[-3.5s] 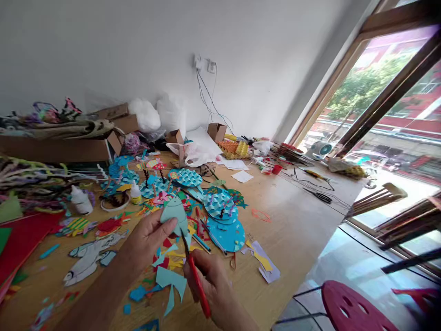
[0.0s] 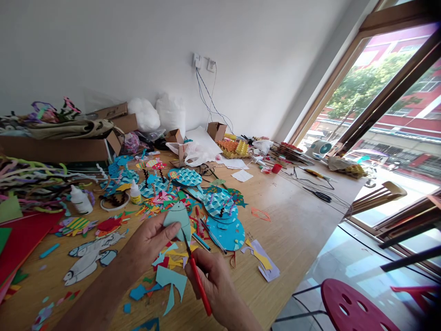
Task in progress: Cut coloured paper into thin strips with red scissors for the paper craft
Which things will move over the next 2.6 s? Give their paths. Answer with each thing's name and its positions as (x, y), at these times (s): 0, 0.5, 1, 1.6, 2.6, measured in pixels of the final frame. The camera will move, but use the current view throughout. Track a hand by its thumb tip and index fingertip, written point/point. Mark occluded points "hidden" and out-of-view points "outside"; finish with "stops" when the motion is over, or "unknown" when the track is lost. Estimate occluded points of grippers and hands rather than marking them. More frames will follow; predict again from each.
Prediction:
light blue paper fish: (178, 221) (179, 221) (179, 221) (175, 223) (179, 230)
left hand: (183, 223)/(184, 233) (185, 224)/(190, 231) (183, 224)/(190, 230) (181, 225)/(179, 230) (188, 226)/(182, 218)
right hand: (184, 263)/(194, 282) (186, 261)/(197, 280) (187, 261)/(198, 280) (185, 262)/(195, 282) (190, 254)/(181, 276)

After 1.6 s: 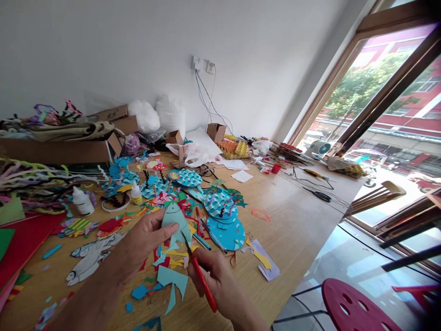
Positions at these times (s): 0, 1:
left hand: (182, 224)/(180, 229) (189, 225)/(183, 218)
right hand: (187, 261)/(196, 281) (191, 253)/(182, 275)

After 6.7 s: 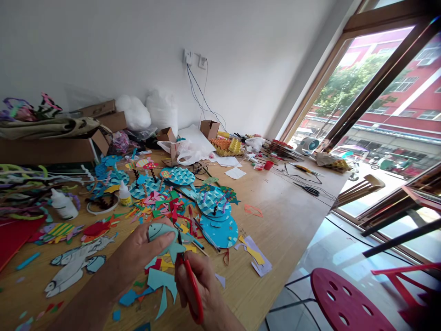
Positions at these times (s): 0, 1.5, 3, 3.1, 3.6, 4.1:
red-handled scissors: (187, 274) (188, 275) (193, 276) (193, 277) (197, 275) (176, 265)
light blue paper fish: (166, 239) hidden (166, 242) (166, 242) (161, 242) (57, 252)
right hand: (177, 262)/(182, 287) (180, 262)/(178, 285) (180, 265)/(189, 292) (181, 265)/(190, 292) (184, 267)/(193, 287) (167, 257)/(177, 270)

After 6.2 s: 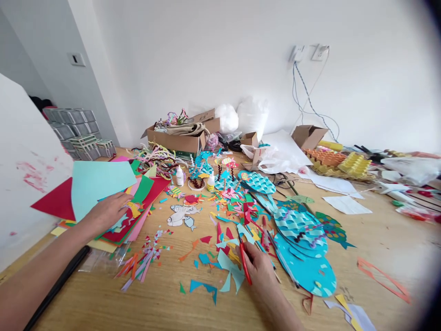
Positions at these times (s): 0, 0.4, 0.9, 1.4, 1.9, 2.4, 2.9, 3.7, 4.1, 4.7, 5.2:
red-handled scissors: (244, 259) (258, 251) (260, 246) (258, 246) (263, 244) (305, 268) (263, 283) (265, 296) (263, 290) (260, 290) (263, 253)
light blue angular paper piece: (231, 268) (231, 268) (231, 268) (230, 260) (225, 233) (216, 218) (245, 277) (238, 278) (241, 270) (235, 268) (240, 232)
left hand: (129, 206)/(135, 202) (183, 252)/(197, 253) (222, 261)/(230, 259) (223, 262)/(228, 268) (228, 239)/(228, 242) (222, 226)/(223, 221) (237, 292)/(241, 294) (230, 282)/(228, 291) (234, 278)/(235, 289) (240, 279)/(241, 285) (241, 245)/(234, 253)
right hand: (238, 246)/(242, 260) (250, 241)/(253, 253) (254, 240)/(255, 244) (252, 240)/(254, 246) (254, 239)/(258, 246) (285, 255)/(284, 254) (242, 278)/(247, 275) (245, 299)/(246, 291) (243, 289)/(246, 282) (239, 287)/(246, 280) (245, 252)/(252, 247)

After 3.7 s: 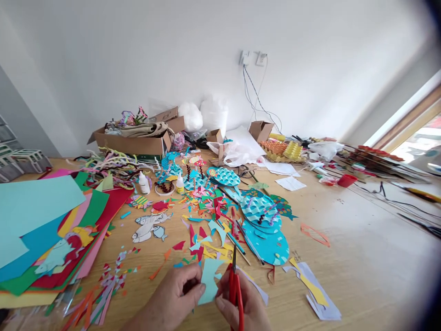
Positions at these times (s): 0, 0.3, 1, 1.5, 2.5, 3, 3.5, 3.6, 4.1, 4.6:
red-handled scissors: (235, 288) (233, 282) (230, 285) (229, 248) (232, 235) (228, 244) (194, 303) (202, 303) (306, 284) (333, 283)
light blue angular paper piece: (209, 279) (211, 270) (204, 271) (205, 233) (210, 253) (212, 232) (186, 244) (181, 246) (204, 279) (223, 297)
left hand: (203, 286)/(201, 296) (207, 280)/(208, 291) (211, 281)/(214, 285) (209, 246)/(203, 256) (204, 255)/(205, 256) (207, 239)/(206, 241) unknown
right hand: (217, 299)/(219, 288) (215, 289)/(218, 280) (210, 290)/(217, 279) (213, 252)/(219, 244) (221, 240)/(223, 235) (211, 242)/(219, 236) (200, 317)/(201, 312) (208, 314)/(207, 310) (308, 290)/(303, 283) (336, 292)/(334, 285)

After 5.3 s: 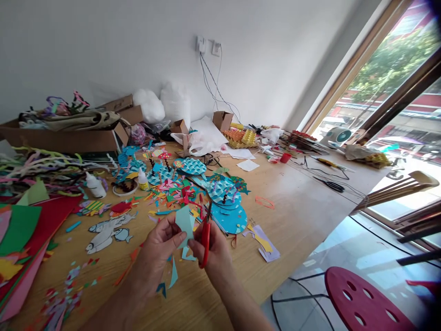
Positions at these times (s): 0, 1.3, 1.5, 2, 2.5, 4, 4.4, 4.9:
red-handled scissors: (206, 236) (245, 240) (242, 242) (247, 245) (249, 245) (247, 245) (200, 241) (176, 269)
light blue angular paper piece: (185, 223) (222, 225) (219, 229) (225, 230) (226, 230) (224, 232) (175, 229) (136, 219)
loose coloured paper scraps: (175, 257) (184, 243) (183, 243) (188, 241) (194, 241) (202, 234) (190, 228) (190, 228)
left hand: (190, 231)/(189, 221) (158, 267)/(165, 241) (154, 263)/(155, 240) (181, 238)/(180, 221) (167, 228)/(173, 216) (207, 242)/(211, 230) (190, 242)/(189, 242) (146, 227)/(148, 230)
right hand: (186, 242)/(196, 236) (227, 238)/(232, 235) (227, 242)/(230, 240) (230, 243)/(233, 241) (231, 244)/(235, 241) (228, 244)/(233, 242) (182, 249)/(191, 244) (169, 266)/(173, 272)

